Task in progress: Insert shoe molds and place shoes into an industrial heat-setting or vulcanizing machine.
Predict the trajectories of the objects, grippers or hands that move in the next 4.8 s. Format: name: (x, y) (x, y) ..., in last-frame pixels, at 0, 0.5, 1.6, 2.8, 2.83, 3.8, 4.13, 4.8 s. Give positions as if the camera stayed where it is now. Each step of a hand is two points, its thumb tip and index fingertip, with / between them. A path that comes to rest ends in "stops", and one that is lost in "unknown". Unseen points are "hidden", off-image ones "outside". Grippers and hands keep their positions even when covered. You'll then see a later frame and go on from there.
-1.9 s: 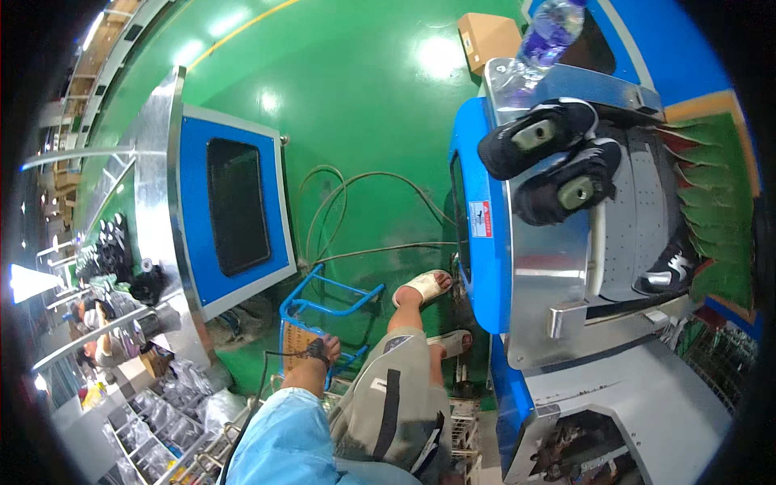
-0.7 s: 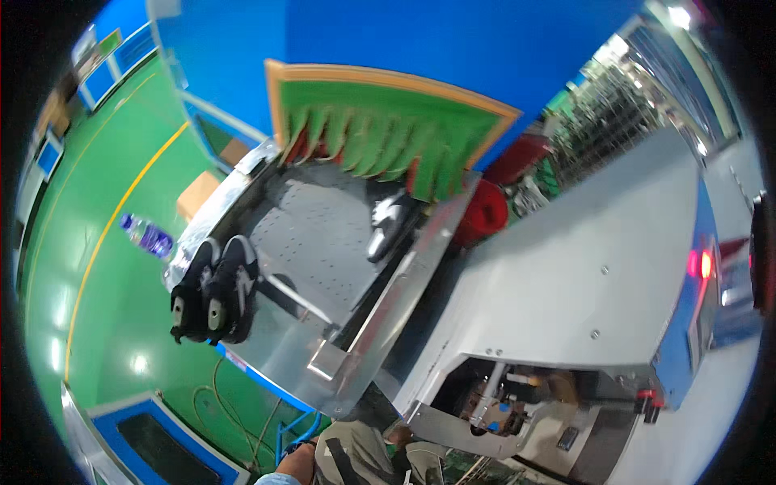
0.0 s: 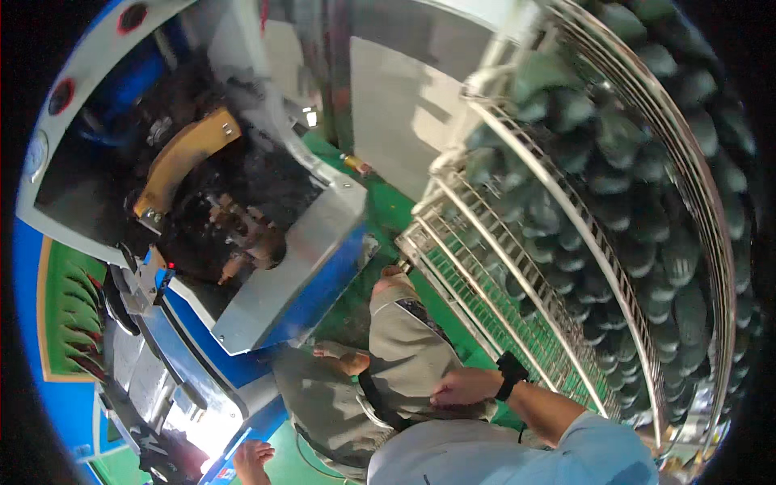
black and white sneaker: (119, 297) (119, 297) (310, 330) (239, 208) (242, 198) (246, 165) (226, 171) (361, 379)
green plastic shoe mold: hidden hidden (232, 334) hidden hidden hidden hidden (226, 227)
left hand: (243, 445)/(252, 444) (136, 370)/(141, 374) (356, 425)/(266, 394) (309, 378)/(294, 376) (314, 384)/(294, 383) (378, 452)/(372, 446) (303, 400)/(311, 400) (304, 363)/(338, 359)
right hand: (434, 400)/(443, 400) (450, 360)/(450, 351) (322, 386)/(299, 295) (225, 236)/(185, 131) (223, 227)/(183, 125) (184, 181)/(172, 112) (180, 220)/(148, 135) (266, 228)/(254, 244)

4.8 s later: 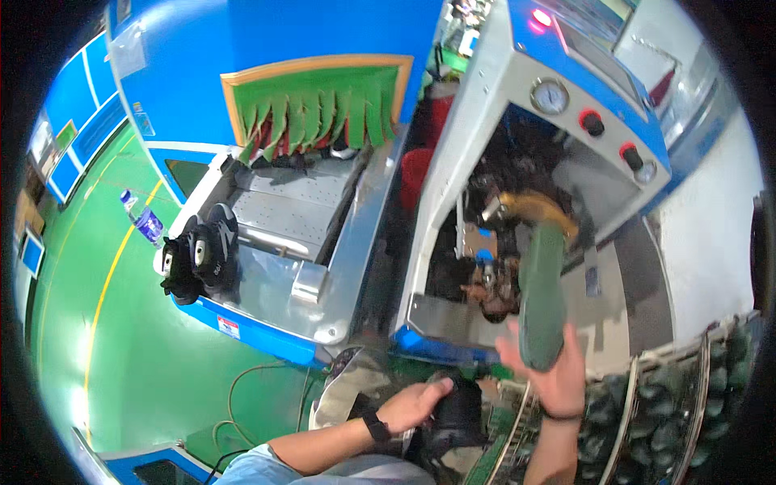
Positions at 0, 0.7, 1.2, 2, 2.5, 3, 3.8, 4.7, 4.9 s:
black and white sneaker: (455, 424) (414, 455) (406, 468) (251, 267) stops
black and white sneaker: hidden hidden hidden (277, 165) (277, 165) (338, 231) (543, 387) (544, 278) (545, 271)
green plastic shoe mold: (542, 295) (499, 472) hidden hidden hidden hidden hidden hidden hidden
green plastic shoe mold: hidden hidden hidden hidden hidden (353, 166) (531, 339) hidden hidden
left hand: (445, 381)/(447, 400) (408, 418)/(413, 428) outside/(393, 455) (249, 240)/(231, 247) (261, 195)/(244, 190) (289, 301)/(316, 287) (473, 455)/(458, 458) (482, 306)/(492, 317) (484, 335)/(487, 346)
right hand: (565, 326)/(535, 315) outside outside (484, 420)/(486, 415) (453, 412)/(458, 405) (426, 390)/(439, 348) (546, 392)/(558, 352) (539, 251)/(559, 209) (540, 248)/(565, 202)

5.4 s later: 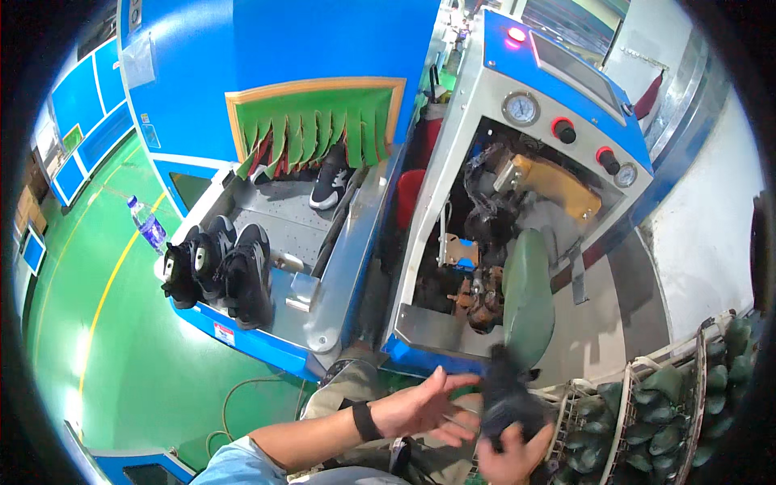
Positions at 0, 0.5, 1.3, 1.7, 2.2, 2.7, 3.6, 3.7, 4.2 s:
black and white sneaker: (509, 406) (426, 424) (446, 455) (290, 374) (271, 279) hidden hidden hidden hidden
black and white sneaker: (330, 179) (330, 179) (330, 179) (330, 179) (330, 179) (330, 179) (332, 173) (328, 181) (348, 316)
left hand: (444, 373)/(475, 382) (427, 428)/(406, 421) (418, 470)/(413, 457) (224, 346)/(223, 322) (265, 329)/(245, 318) unknown
right hand: (501, 433)/(501, 409) (539, 293)/(520, 278) outside outside (500, 419)/(499, 410) (438, 389)/(435, 382) (406, 405)/(409, 393) (409, 399)/(415, 383) (410, 405)/(430, 364)

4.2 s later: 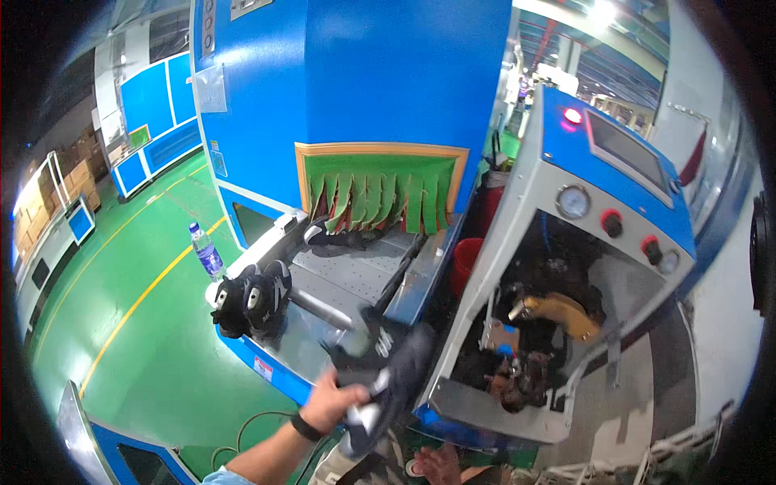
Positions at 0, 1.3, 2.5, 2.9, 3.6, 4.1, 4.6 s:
black and white sneaker: (384, 382) (574, 373) (576, 370) (572, 361) outside (434, 479) outside
green plastic shoe mold: (354, 339) hidden hidden hidden (557, 392) (567, 397) outside
left hand: (375, 396)/(370, 366) outside (515, 398)/(512, 387) (609, 323)/(592, 314) (469, 475)/(468, 480) (432, 466)/(414, 467) outside
right hand: (425, 470)/(453, 434) (560, 355)/(583, 303) (553, 370)/(616, 340) (553, 356)/(593, 342) outside/(541, 474) (551, 447)/(569, 409) outside

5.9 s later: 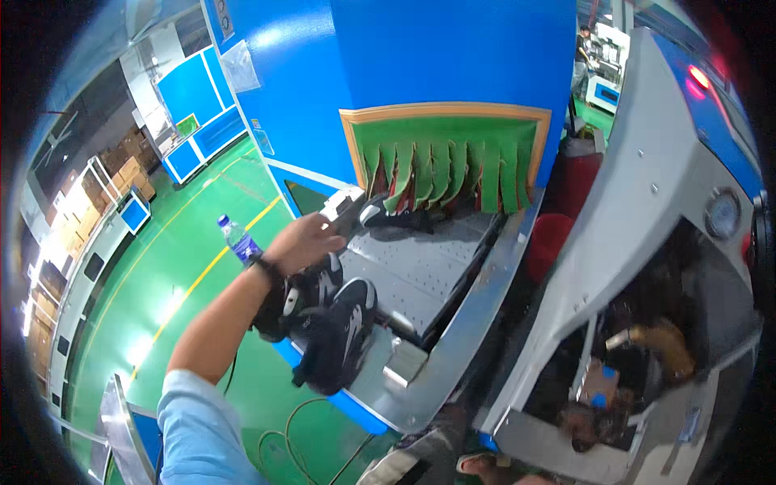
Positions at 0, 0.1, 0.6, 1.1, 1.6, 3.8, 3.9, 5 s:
black and white sneaker: (398, 218) (398, 218) (405, 218) outside outside outside outside outside
green plastic shoe mold: hidden hidden hidden (530, 465) outside (632, 444) (632, 443) hidden
left hand: (339, 248)/(327, 234) (356, 230)/(343, 198) (385, 223)/(379, 225) outside outside outside outside outside
right hand: outside outside outside outside outside (632, 473)/(627, 445) (634, 456)/(624, 434) unknown

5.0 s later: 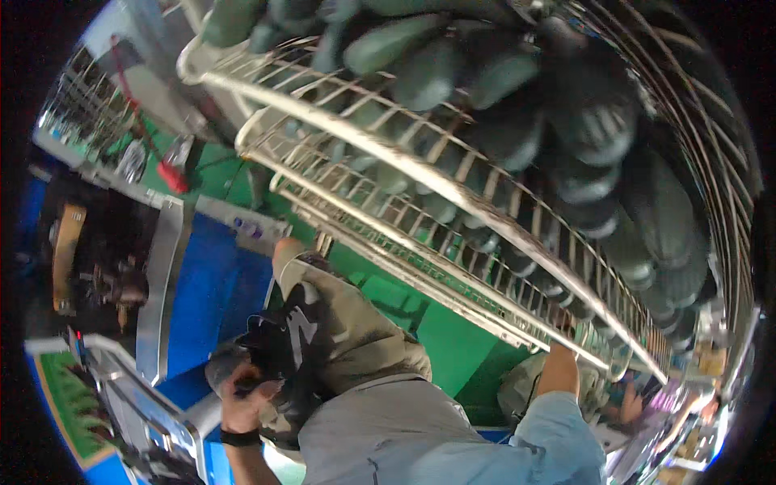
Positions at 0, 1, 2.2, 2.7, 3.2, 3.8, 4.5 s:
black and white sneaker: (285, 358) outside hidden hidden hidden hidden hidden
black and white sneaker: (87, 386) (87, 386) (87, 386) (101, 409) (185, 422) (227, 397) (71, 261)
left hand: (274, 388)/(261, 381) outside (124, 418)/(131, 423) (108, 404)/(106, 410) (244, 444)/(210, 419) (236, 423)/(254, 423) (254, 359)/(270, 358)
right hand: (547, 307)/(555, 298) (215, 293)/(213, 286) (309, 272)/(306, 261) (295, 297)/(294, 285) (221, 430)/(181, 361) (244, 373)/(217, 325) (54, 286)/(42, 238)

